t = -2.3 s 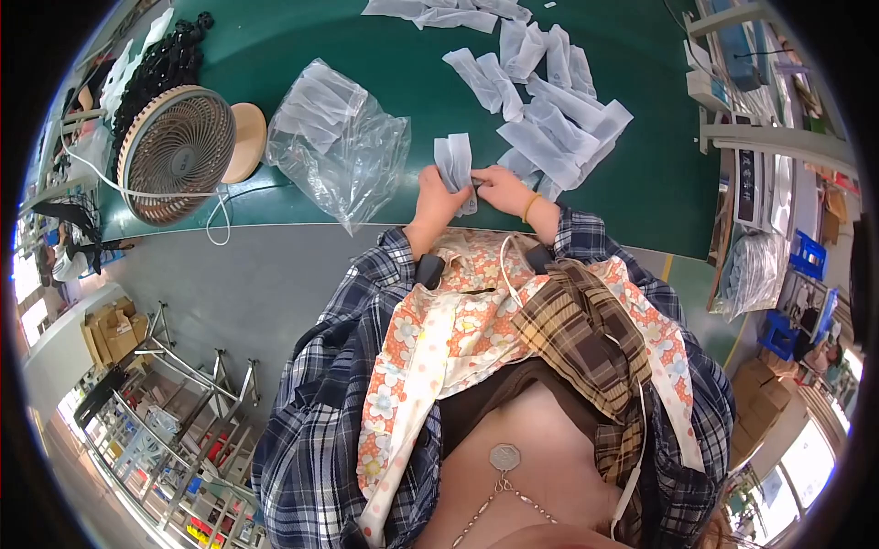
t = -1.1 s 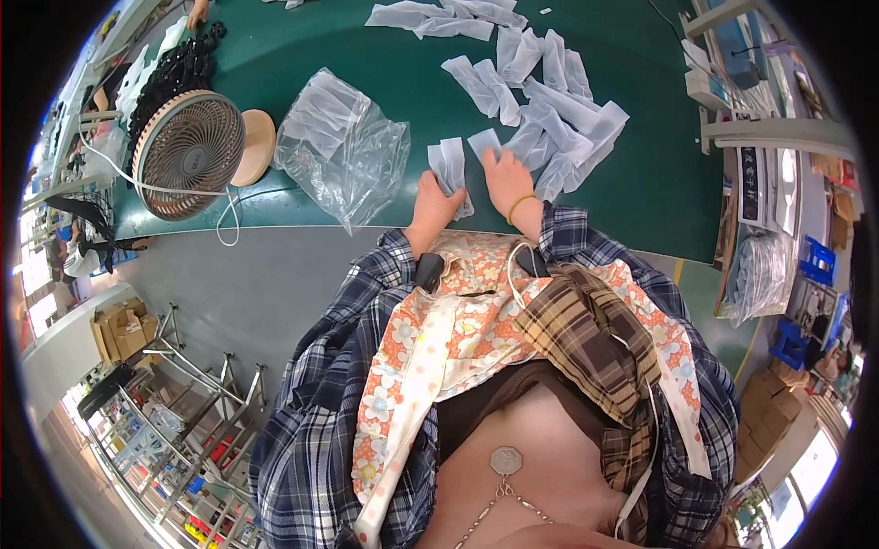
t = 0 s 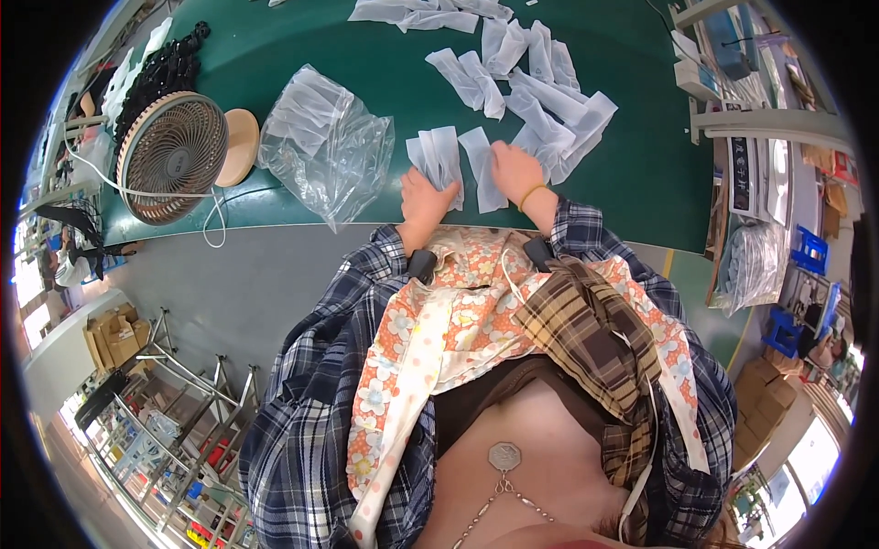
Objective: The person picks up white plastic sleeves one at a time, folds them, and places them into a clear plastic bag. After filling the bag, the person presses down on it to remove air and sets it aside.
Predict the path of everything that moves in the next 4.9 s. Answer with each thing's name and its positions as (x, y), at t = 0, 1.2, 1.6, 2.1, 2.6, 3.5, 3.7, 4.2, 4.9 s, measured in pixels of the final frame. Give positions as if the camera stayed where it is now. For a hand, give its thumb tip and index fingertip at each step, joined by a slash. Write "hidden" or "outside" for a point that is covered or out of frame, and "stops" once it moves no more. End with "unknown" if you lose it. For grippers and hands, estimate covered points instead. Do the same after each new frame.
bundle of white sleeves: (437, 161) (443, 158) (444, 155) (442, 157) (443, 156) (456, 138) (383, 198) (313, 152) hidden
white plastic sleeve: (481, 167) (484, 174) (521, 139) (508, 197) (502, 147) hidden hidden hidden hidden
left hand: (458, 186)/(412, 170) (468, 187)/(415, 162) (465, 188)/(414, 163) (464, 188)/(413, 163) (467, 187)/(414, 163) (371, 198)/(365, 187) (349, 193)/(339, 181) (370, 217)/(364, 218) (344, 250)/(340, 259)
right hand: (489, 171)/(492, 157) (478, 180)/(496, 171) (507, 134)/(504, 132) (511, 147)/(504, 141) (517, 171)/(512, 158) (462, 174)/(468, 116) (415, 210)/(374, 162) (331, 184)/(321, 142) (393, 205)/(380, 198)

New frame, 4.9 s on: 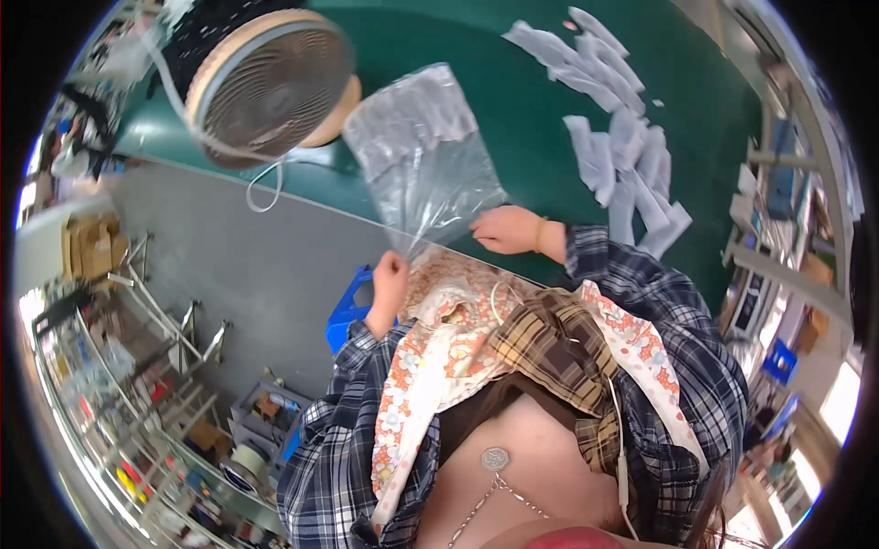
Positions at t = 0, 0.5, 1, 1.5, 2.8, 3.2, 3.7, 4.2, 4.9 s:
bundle of white sleeves: hidden hidden (543, 189) (526, 208) (535, 207) (538, 213) (542, 213) (543, 211) (536, 207)
white plastic sleeve: hidden (618, 153) (605, 188) (605, 188) (605, 188) (595, 190) hidden hidden hidden
white plastic sleeve: hidden (611, 152) (591, 169) (591, 169) (550, 207) hidden hidden hidden hidden
white plastic sleeve: (622, 210) (622, 210) (622, 210) (622, 210) (622, 210) (622, 210) (619, 223) (599, 239) hidden
left hand: (406, 259)/(399, 267) (460, 246)/(456, 237) (544, 217)/(520, 199) (530, 231)/(513, 212) (540, 235)/(538, 207) (540, 237)/(549, 219) (542, 238)/(558, 221) (542, 234)/(557, 217) (513, 246)/(530, 214)
right hand: (481, 240)/(470, 227) (550, 182)/(564, 159) (555, 231)/(567, 223) (531, 240)/(541, 212) (542, 242)/(550, 215) (566, 192)/(577, 179) (605, 228)/(615, 214) (581, 233)/(591, 226) (532, 251)/(558, 202)

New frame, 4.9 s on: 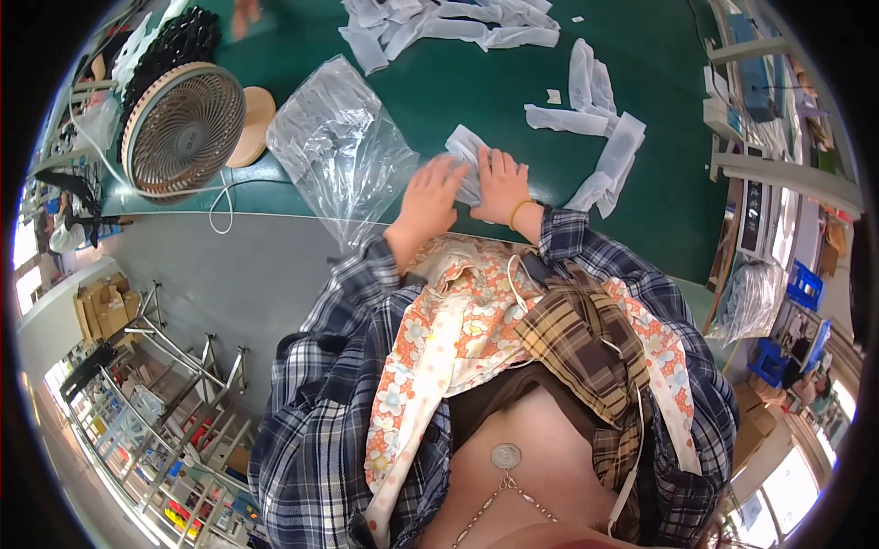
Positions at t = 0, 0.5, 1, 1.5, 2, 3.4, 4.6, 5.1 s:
clear plastic bag: (341, 148) (341, 148) (322, 134) (323, 129) (340, 144) (346, 149) stops
bundle of white sleeves: (466, 159) (484, 151) (358, 147) hidden hidden hidden hidden hidden
bundle of white sleeves: hidden hidden hidden hidden hidden hidden (466, 171) (449, 154)
pile of white sleeves: (446, 25) (446, 25) (446, 25) (446, 25) (407, 9) (579, 110) stops
left hand: (450, 206)/(458, 168) (417, 201)/(398, 175) (368, 194)/(362, 176) (338, 175)/(336, 157) (347, 138)/(334, 114) (484, 159)/(469, 154) (458, 182)/(451, 181) (452, 159)/(436, 143)
right hand: (477, 207)/(489, 149) (492, 187)/(498, 140) (369, 186)/(383, 135) (320, 149)/(318, 108) (410, 72)/(407, 60) (529, 179)/(529, 171) (541, 152)/(552, 141) (512, 151)/(521, 134)

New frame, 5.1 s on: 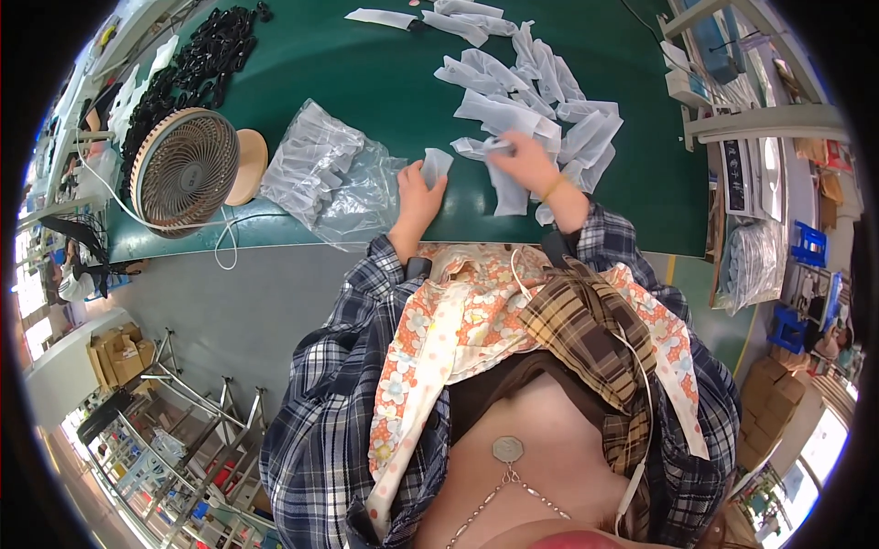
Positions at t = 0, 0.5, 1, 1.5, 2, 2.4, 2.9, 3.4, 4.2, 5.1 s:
bundle of white sleeves: (435, 169) (458, 184) (447, 179) (457, 178) (456, 175) (454, 176) (457, 174) (466, 175) stops
white plastic sleeve: (507, 185) (470, 194) hidden hidden hidden hidden hidden hidden hidden hidden
white plastic sleeve: (474, 148) (474, 148) (484, 158) (458, 166) hidden hidden hidden hidden hidden hidden
white plastic sleeve: hidden hidden hidden hidden (494, 117) (500, 154) (480, 169) (490, 177) hidden hidden
white plastic sleeve: hidden hidden hidden hidden hidden hidden (522, 136) (510, 138) (480, 170) hidden
white plastic sleeve: hidden hidden hidden hidden hidden hidden hidden hidden (521, 160) (488, 175)
left hand: (439, 173)/(422, 160) (459, 207)/(439, 190) (460, 203)/(434, 188) (468, 202)/(434, 180) (473, 200)/(430, 179) (472, 200)/(430, 179) (471, 198)/(430, 174) (476, 212)/(474, 190) (477, 209)/(474, 184) (461, 206)/(453, 180)
right hand: (491, 156)/(498, 139) (464, 195)/(477, 185) (496, 160)/(502, 150) (470, 187)/(477, 158) (527, 131)/(534, 133) (500, 137)/(508, 132) (480, 194)/(487, 176) (505, 149)/(513, 133) (474, 181)/(484, 183) (481, 185)/(501, 165)

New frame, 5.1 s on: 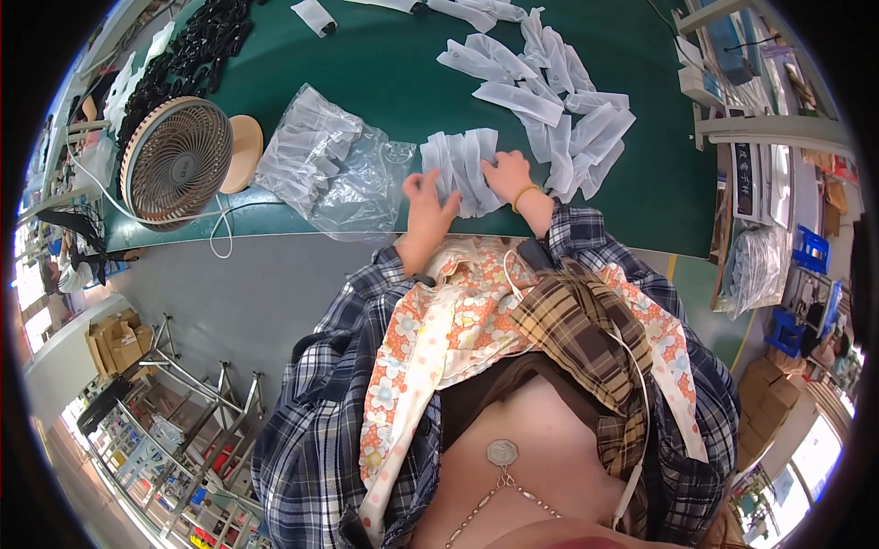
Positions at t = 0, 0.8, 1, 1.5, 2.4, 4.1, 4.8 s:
clear plastic bag: (332, 165) (332, 165) (332, 165) (328, 169) (310, 149) (329, 160) (335, 158)
bundle of white sleeves: (460, 167) (456, 160) (488, 148) (405, 187) hidden hidden hidden
left hand: (456, 197)/(447, 171) (442, 194)/(437, 160) (386, 202)/(357, 184) (375, 203)/(371, 185) (349, 194)/(344, 170) (370, 190)/(343, 175) (506, 112)/(512, 98)
right hand: (476, 176)/(497, 154) (479, 197)/(475, 145) (487, 176)/(489, 138) (431, 208)/(415, 159) (310, 143)/(301, 110) unknown

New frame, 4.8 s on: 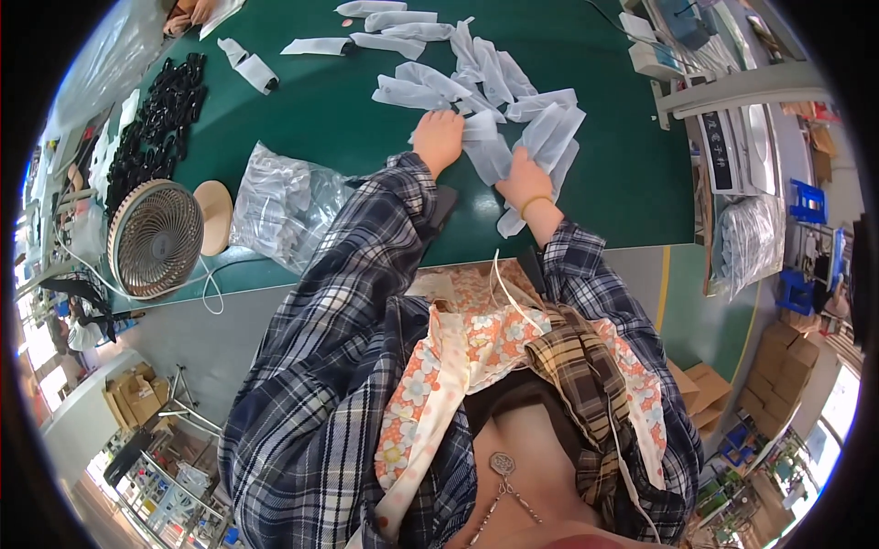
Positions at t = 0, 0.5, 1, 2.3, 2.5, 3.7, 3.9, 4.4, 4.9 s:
bundle of white sleeves: hidden (401, 192) (396, 206) (419, 193) (423, 189) (430, 179) (426, 180) (427, 180) (433, 177)
white plastic sleeve: (486, 158) (475, 173) (435, 162) (424, 185) (429, 181) hidden hidden hidden hidden
white plastic sleeve: hidden (454, 139) (454, 139) (464, 189) (460, 177) hidden hidden hidden hidden
white plastic sleeve: hidden hidden (431, 81) (431, 81) (431, 81) (431, 81) (431, 81) (458, 122) (471, 138)
left hand: (456, 133)/(459, 117) (410, 192)/(396, 186) (403, 209)/(393, 201) (436, 211)/(408, 193) (439, 209)/(411, 190) (444, 207)/(447, 182) stops
right hand: (503, 175)/(520, 159) (474, 171)/(464, 151) (431, 171)/(428, 152) (468, 168)/(480, 149) (456, 175)/(471, 157) (455, 200)/(456, 192) (459, 126)/(464, 120) (476, 151)/(481, 148) (457, 132)/(470, 121)

